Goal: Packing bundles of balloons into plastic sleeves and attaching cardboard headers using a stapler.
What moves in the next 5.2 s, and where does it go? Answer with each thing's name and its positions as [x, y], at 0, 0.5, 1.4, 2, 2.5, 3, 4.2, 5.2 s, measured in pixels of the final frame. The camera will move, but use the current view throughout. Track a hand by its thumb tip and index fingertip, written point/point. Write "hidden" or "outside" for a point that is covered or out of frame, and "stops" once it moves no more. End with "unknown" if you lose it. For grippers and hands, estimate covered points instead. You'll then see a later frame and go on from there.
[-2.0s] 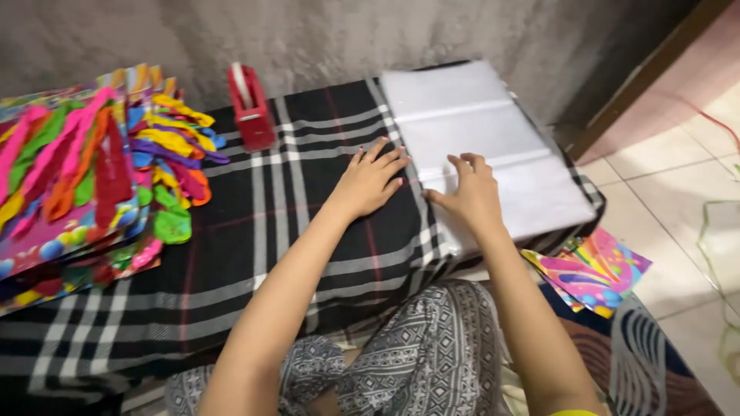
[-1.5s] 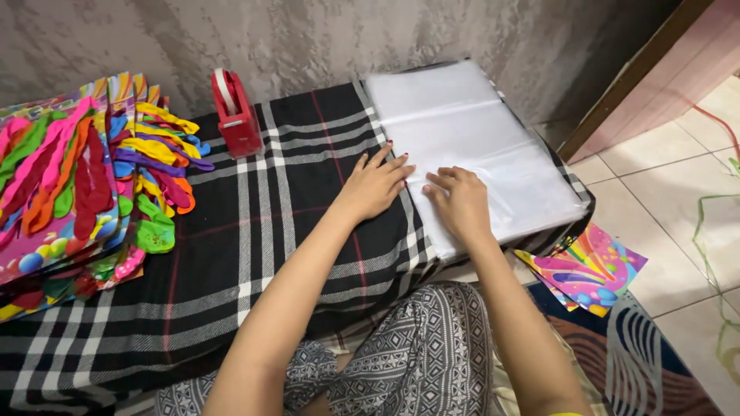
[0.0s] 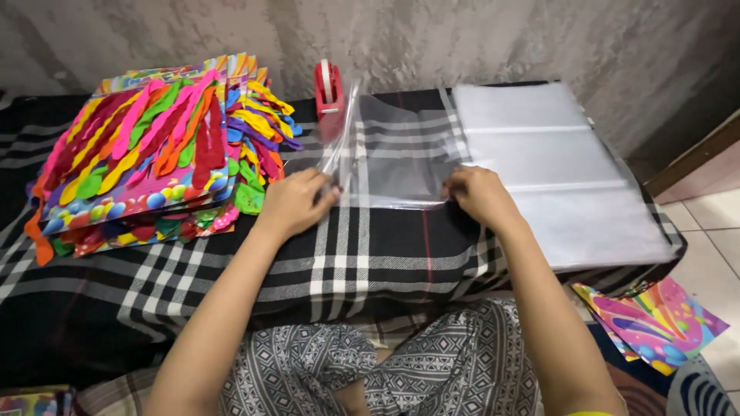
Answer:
clear plastic sleeve: [393, 156] [402, 157] [419, 163] [417, 154] [414, 150] [414, 148] [399, 150] [399, 150]
left hand: [337, 192]/[328, 184] [341, 210]/[344, 205] [364, 201]/[366, 185] [380, 203]/[381, 183] [376, 203]/[378, 194] [371, 193]/[371, 186] [178, 193]/[170, 172] [119, 192]/[132, 187]
right hand: [454, 194]/[450, 195] [504, 153]/[498, 154] [462, 173]/[470, 143] [462, 199]/[462, 180] [445, 216]/[449, 193] [442, 202]/[444, 195] [259, 187]/[257, 177] [213, 157]/[215, 157]

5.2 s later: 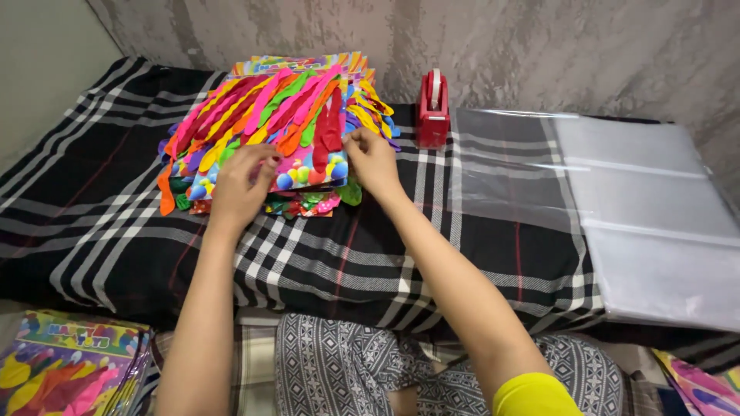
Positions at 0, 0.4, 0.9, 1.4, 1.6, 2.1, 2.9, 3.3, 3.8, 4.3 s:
Happy Toys card of balloons: [268, 127] [286, 140] [288, 142] [300, 172] [299, 174] [327, 172] [436, 169] [469, 168] [512, 155] [509, 145]
left hand: [276, 160]/[281, 157] [245, 149]/[230, 133] [266, 154]/[254, 141] [277, 160]/[267, 138] [287, 165]/[277, 141] [291, 150]/[274, 125] [360, 126]/[362, 132] [393, 134]/[395, 114] [425, 135]/[440, 114] [445, 148]/[451, 115]
right hand: [346, 142]/[344, 142] [364, 165]/[357, 168] [358, 143]/[359, 133] [375, 151]/[369, 156] [379, 140]/[374, 148] [392, 143]/[393, 123] [531, 153]/[532, 130] [573, 155]/[581, 132] [615, 156]/[632, 137] [611, 154]/[612, 141]

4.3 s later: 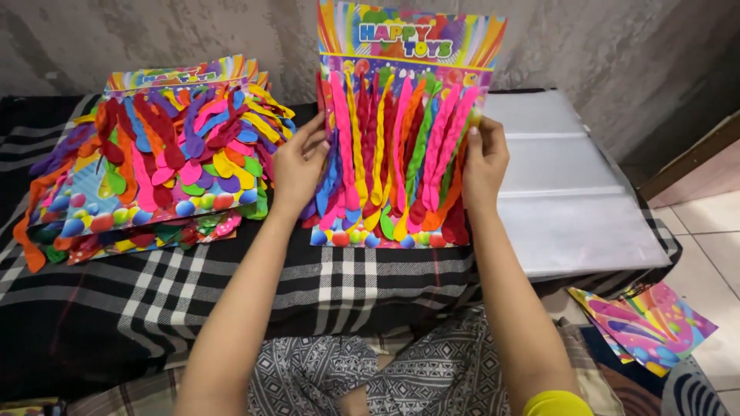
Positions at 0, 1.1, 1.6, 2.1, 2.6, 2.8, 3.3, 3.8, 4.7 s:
Happy Toys card of balloons: [399, 133] [401, 100] [408, 101] [420, 102] [418, 174] [417, 178] [421, 182] stops
left hand: [324, 148]/[322, 113] [318, 111]/[320, 80] [323, 126]/[319, 82] [352, 109]/[362, 74] [415, 170]/[420, 145] [417, 181]/[425, 162] [407, 185]/[423, 173] [388, 175]/[400, 161] [358, 214]/[376, 197]
right hand: [474, 130]/[473, 118] [487, 88]/[483, 69] [478, 135]/[493, 85] [464, 111]/[467, 94] [450, 165]/[451, 155] [454, 190]/[453, 174] [464, 195]/[469, 172] [476, 150]/[470, 147] [457, 183]/[445, 162]

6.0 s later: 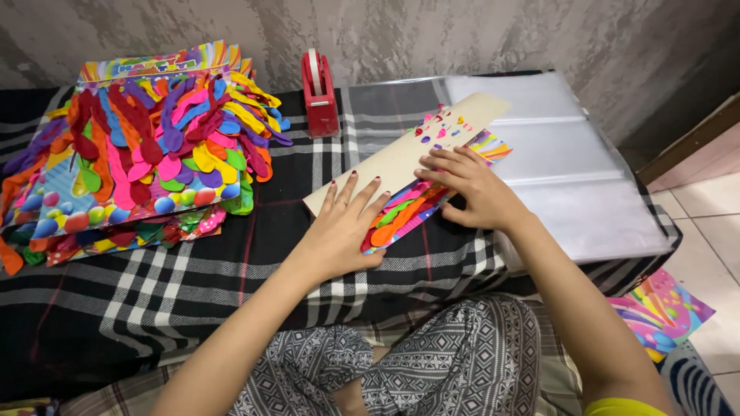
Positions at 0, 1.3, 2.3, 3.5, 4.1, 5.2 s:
Happy Toys card of balloons: [407, 168] [404, 160] [400, 159] [437, 165] [447, 165] [538, 149]
left hand: [381, 255]/[387, 195] [381, 227]/[378, 185] [369, 211]/[381, 191] [384, 182]/[391, 161] [394, 178]/[398, 165] [393, 211]/[388, 182]
right hand: [441, 206]/[417, 172] [425, 180]/[427, 177] [423, 170]/[432, 169] [440, 169]/[437, 168] [457, 165]/[452, 163] [551, 136]/[546, 135]

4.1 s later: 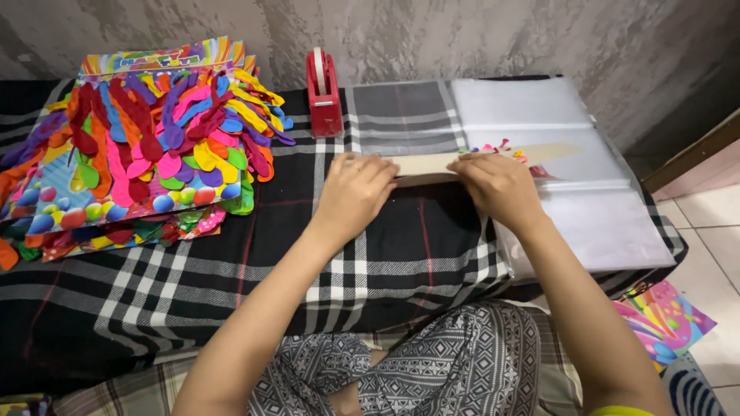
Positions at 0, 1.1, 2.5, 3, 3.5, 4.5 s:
clear plastic sleeve: [407, 127] [407, 127] [437, 125] [434, 123] [431, 123] [431, 84]
Happy Toys card of balloons: [449, 168] [541, 154] [544, 191] [554, 195] [544, 203] [540, 201]
left hand: [395, 180]/[399, 167] [393, 212]/[388, 184] [396, 155]/[394, 153] [398, 160]/[398, 157] [395, 153]/[392, 152] [418, 154]/[423, 134]
right hand: [459, 168]/[454, 166] [554, 141]/[550, 139] [573, 181]/[563, 173] [553, 183]/[546, 171] [542, 182]/[546, 186] [534, 178]/[530, 168]

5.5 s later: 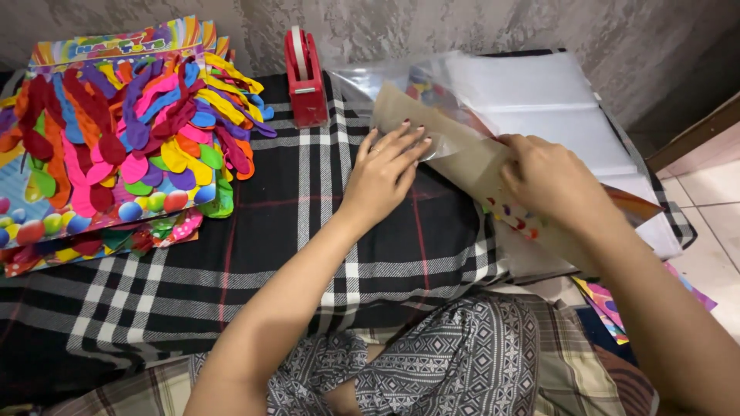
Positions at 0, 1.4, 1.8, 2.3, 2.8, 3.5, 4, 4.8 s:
clear plastic sleeve: [405, 102] [407, 103] [411, 102] [408, 102] [414, 80] [418, 78] [431, 88] [432, 92]
Happy Toys card of balloons: [503, 173] [444, 180] [446, 181] [446, 178] [438, 141] [442, 133] [438, 145] [432, 150]
left hand: [416, 160]/[433, 141] [385, 138]/[416, 123] [363, 136]/[393, 111] [380, 139]/[391, 105] [398, 152]/[417, 120] [386, 174]/[412, 129] [379, 169]/[381, 124] [374, 172]/[378, 130]
right hand: [510, 164]/[508, 140] [450, 162]/[461, 153] [461, 174]/[472, 173] [465, 162]/[470, 161] [465, 129]/[460, 128] [468, 116]/[472, 119] [453, 128]/[454, 129] [446, 139]/[462, 149]

